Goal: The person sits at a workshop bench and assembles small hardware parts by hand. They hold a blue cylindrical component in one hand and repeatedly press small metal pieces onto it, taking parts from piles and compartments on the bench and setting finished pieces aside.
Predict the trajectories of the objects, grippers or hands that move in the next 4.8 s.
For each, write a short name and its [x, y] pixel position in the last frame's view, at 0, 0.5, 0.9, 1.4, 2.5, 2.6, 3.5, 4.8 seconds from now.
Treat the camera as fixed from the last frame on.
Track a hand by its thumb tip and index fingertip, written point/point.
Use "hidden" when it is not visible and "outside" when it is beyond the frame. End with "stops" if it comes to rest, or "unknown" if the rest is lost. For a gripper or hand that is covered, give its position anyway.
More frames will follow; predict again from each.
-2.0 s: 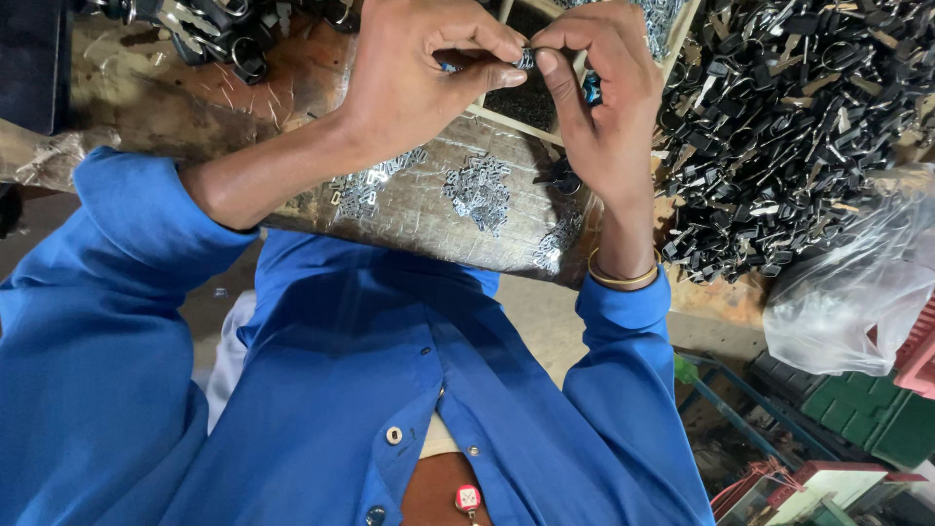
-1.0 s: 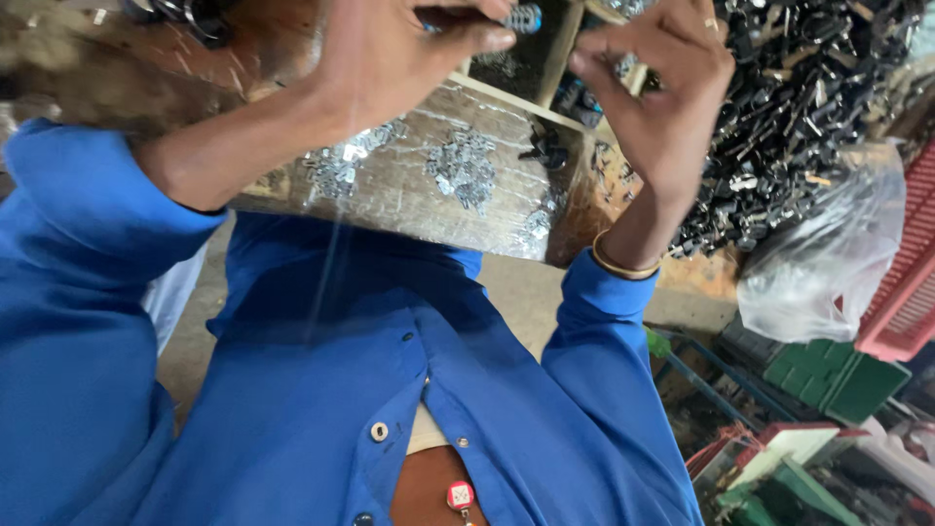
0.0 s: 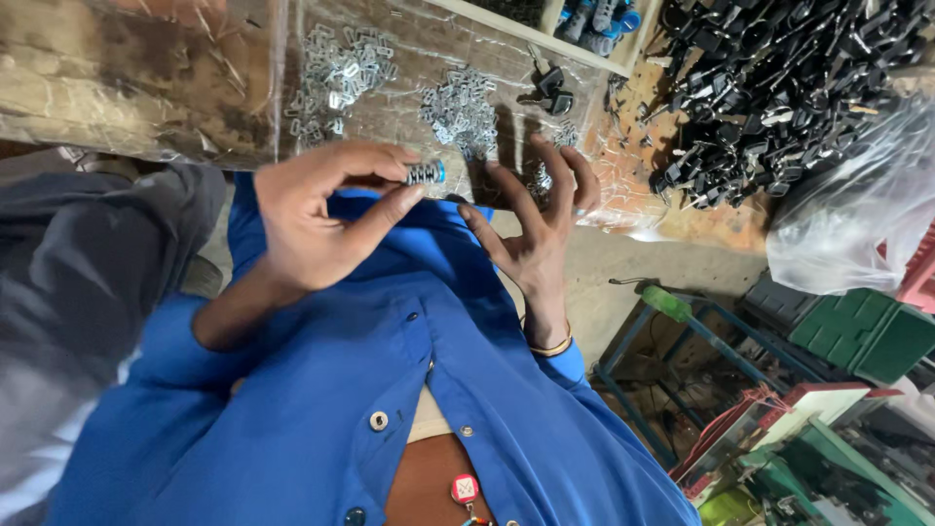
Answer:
blue-capped lock cylinder: [424, 172] [417, 191] [422, 188] [423, 190] [433, 188] [432, 188] [413, 184] [308, 154]
left hand: [414, 186]/[400, 164] [409, 208]/[399, 187] [416, 205]/[406, 183] [414, 205]/[405, 186] [421, 205]/[417, 183] [419, 205]/[418, 187] [406, 202]/[396, 183] [311, 174]/[284, 158]
right hand: [465, 210]/[496, 176] [471, 212]/[476, 208] [457, 192]/[460, 180] [515, 162]/[548, 137] [446, 198]/[461, 175] [443, 199]/[458, 178] [489, 216]/[499, 191] [362, 198]/[359, 162]

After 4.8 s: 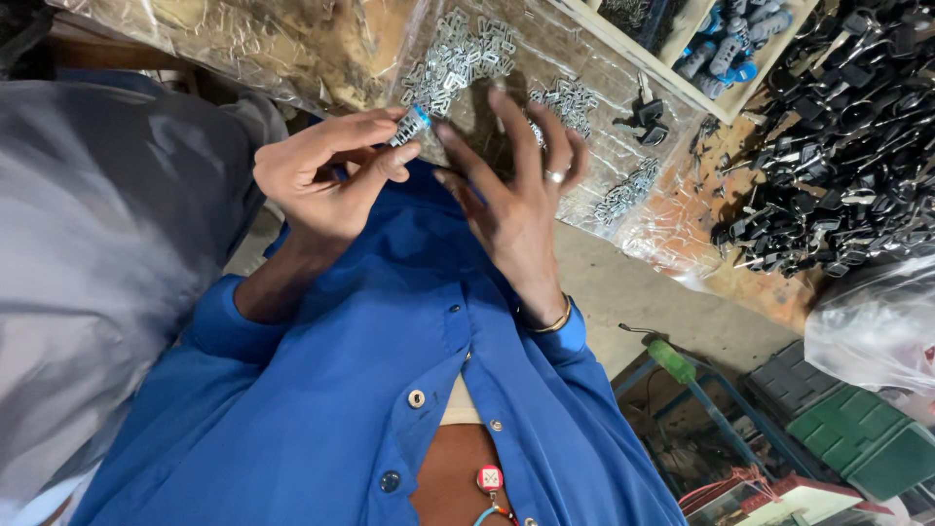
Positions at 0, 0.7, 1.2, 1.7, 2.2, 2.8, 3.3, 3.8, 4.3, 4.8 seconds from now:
blue-capped lock cylinder: [411, 126] [495, 179] [502, 182] [494, 180] [495, 180] [508, 194] [483, 173] [488, 171] [490, 170] [432, 141]
left hand: [407, 145]/[389, 124] [482, 194]/[481, 174] [479, 193]/[485, 183] [474, 193]/[478, 174] [482, 194]/[481, 172] [486, 209]/[489, 200] [466, 188]/[465, 167] [470, 186]/[473, 164] [460, 181]/[473, 166] [418, 157]/[415, 142]
right hand: [442, 179]/[453, 145] [529, 191]/[542, 180] [501, 203]/[525, 180] [523, 216]/[540, 201] [518, 210]/[525, 200] [502, 212]/[532, 202] [527, 214]/[543, 210] [501, 194]/[522, 172] [486, 192]/[523, 162] [453, 177]/[471, 135]

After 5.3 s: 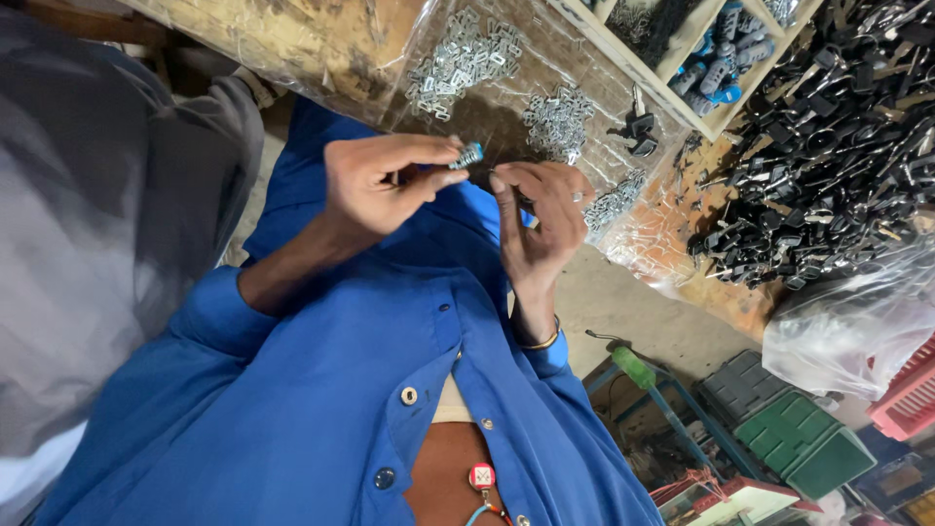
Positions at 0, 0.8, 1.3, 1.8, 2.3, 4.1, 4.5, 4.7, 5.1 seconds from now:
blue-capped lock cylinder: [466, 156] [508, 197] [506, 178] [505, 181] [510, 202] hidden hidden hidden hidden
bunch of black-headed keys: [638, 131] [638, 131] [647, 140] [555, 203] [561, 196] hidden hidden hidden hidden
bunch of black-headed keys: hidden hidden hidden hidden hidden hidden [800, 124] [736, 164] [673, 141]
left hand: [454, 173]/[450, 150] [480, 202]/[493, 194] [508, 191]/[520, 160] [493, 176]/[491, 157] [504, 203]/[486, 184] [560, 227]/[558, 202] [685, 79]/[714, 68] [687, 72]/[712, 72] [756, 70]/[766, 56]
right hand: [487, 180]/[499, 173] [485, 209]/[512, 184] [638, 161]/[664, 160] [541, 210]/[565, 196] [514, 223]/[541, 191] unknown

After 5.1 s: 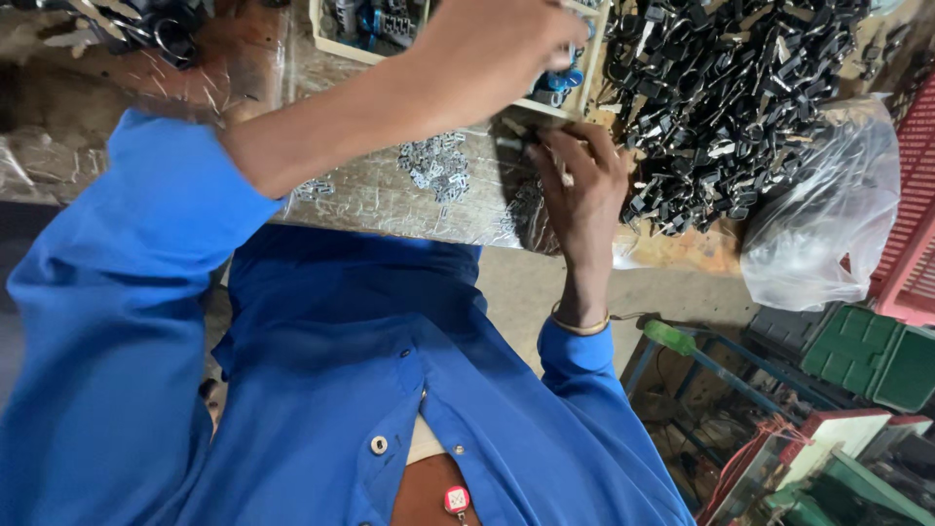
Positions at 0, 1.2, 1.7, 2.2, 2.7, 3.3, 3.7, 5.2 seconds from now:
bunch of black-headed keys: [532, 139] [513, 142] stops
left hand: [582, 52]/[586, 37] [451, 31]/outside [456, 41]/outside [454, 49]/[450, 9] [453, 47]/[452, 14] [450, 35]/[446, 1] stops
right hand: [531, 150]/[545, 136] [493, 14]/outside [484, 18]/outside [476, 33]/[474, 9] [479, 29]/[473, 8] [473, 32]/[479, 8] [495, 11]/outside [467, 41]/[474, 14]

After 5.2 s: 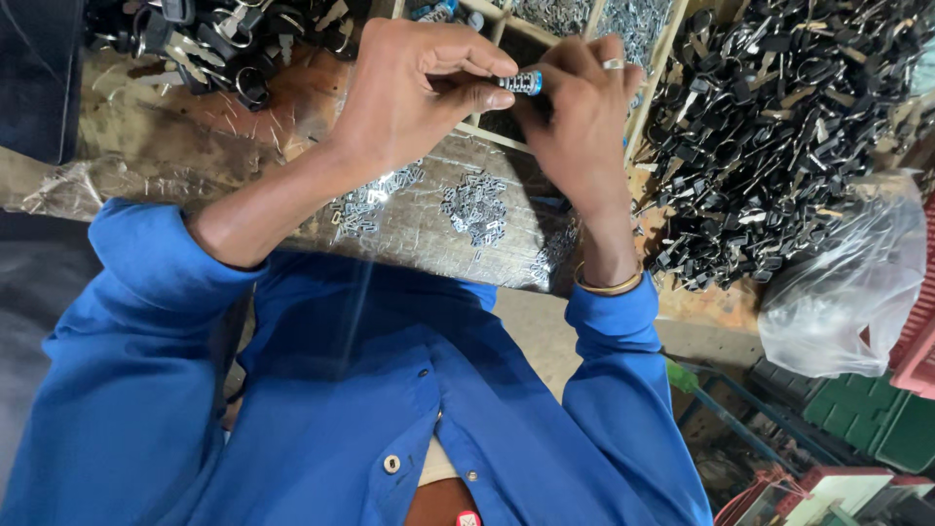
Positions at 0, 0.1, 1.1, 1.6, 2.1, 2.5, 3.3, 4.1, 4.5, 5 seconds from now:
left hand: [506, 98]/[506, 67] [505, 95]/[506, 66] [503, 86]/[499, 66] [506, 88]/[502, 66] [504, 92]/[499, 70] [502, 95]/[501, 76] [500, 98]/[501, 76] [500, 103]/[502, 79] [500, 106]/[497, 89] [495, 103]/[497, 85]
right hand: [518, 96]/[528, 73] [531, 88]/[537, 72] [530, 77]/[531, 61] [543, 79]/[541, 46] [546, 72]/[552, 65] [550, 78]/[553, 58] [538, 87]/[545, 74] [530, 91]/[538, 81] [524, 96]/[530, 84] [593, 127]/[605, 106]

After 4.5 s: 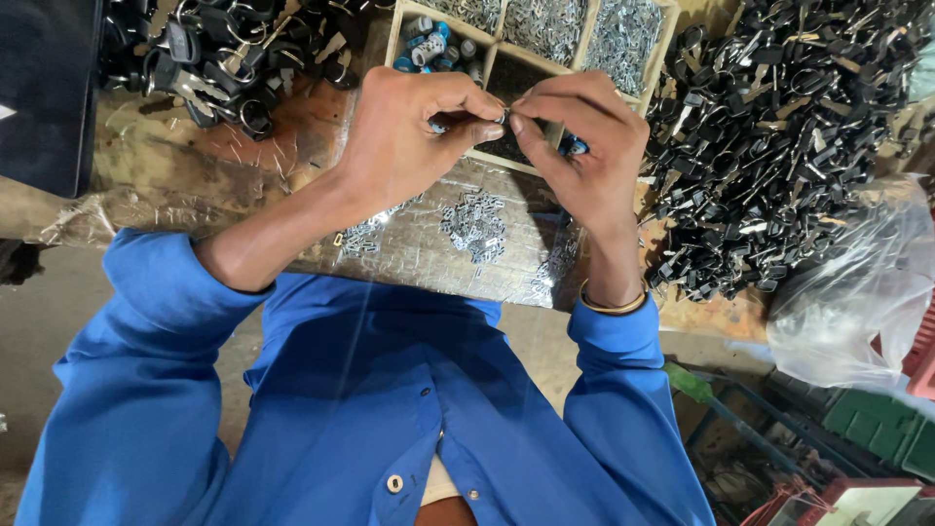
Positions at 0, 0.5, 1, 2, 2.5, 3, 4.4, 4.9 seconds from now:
blue-capped lock cylinder: [505, 115] [510, 114] [478, 180] [450, 283] [438, 277] [438, 276] [437, 276] [413, 270]
left hand: [495, 128]/[492, 111] [490, 125]/[491, 108] [450, 191]/[442, 173] [438, 299]/[437, 281] [427, 294]/[425, 275] [430, 294]/[425, 274] [418, 297]/[420, 284] [404, 287]/[398, 266]
right hand: [518, 118]/[523, 106] [588, 144]/[598, 124] [524, 257]/[542, 244] [463, 290]/[475, 269] [469, 299]/[472, 290] [455, 281]/[476, 274] [443, 289]/[455, 276] [443, 291]/[448, 268]

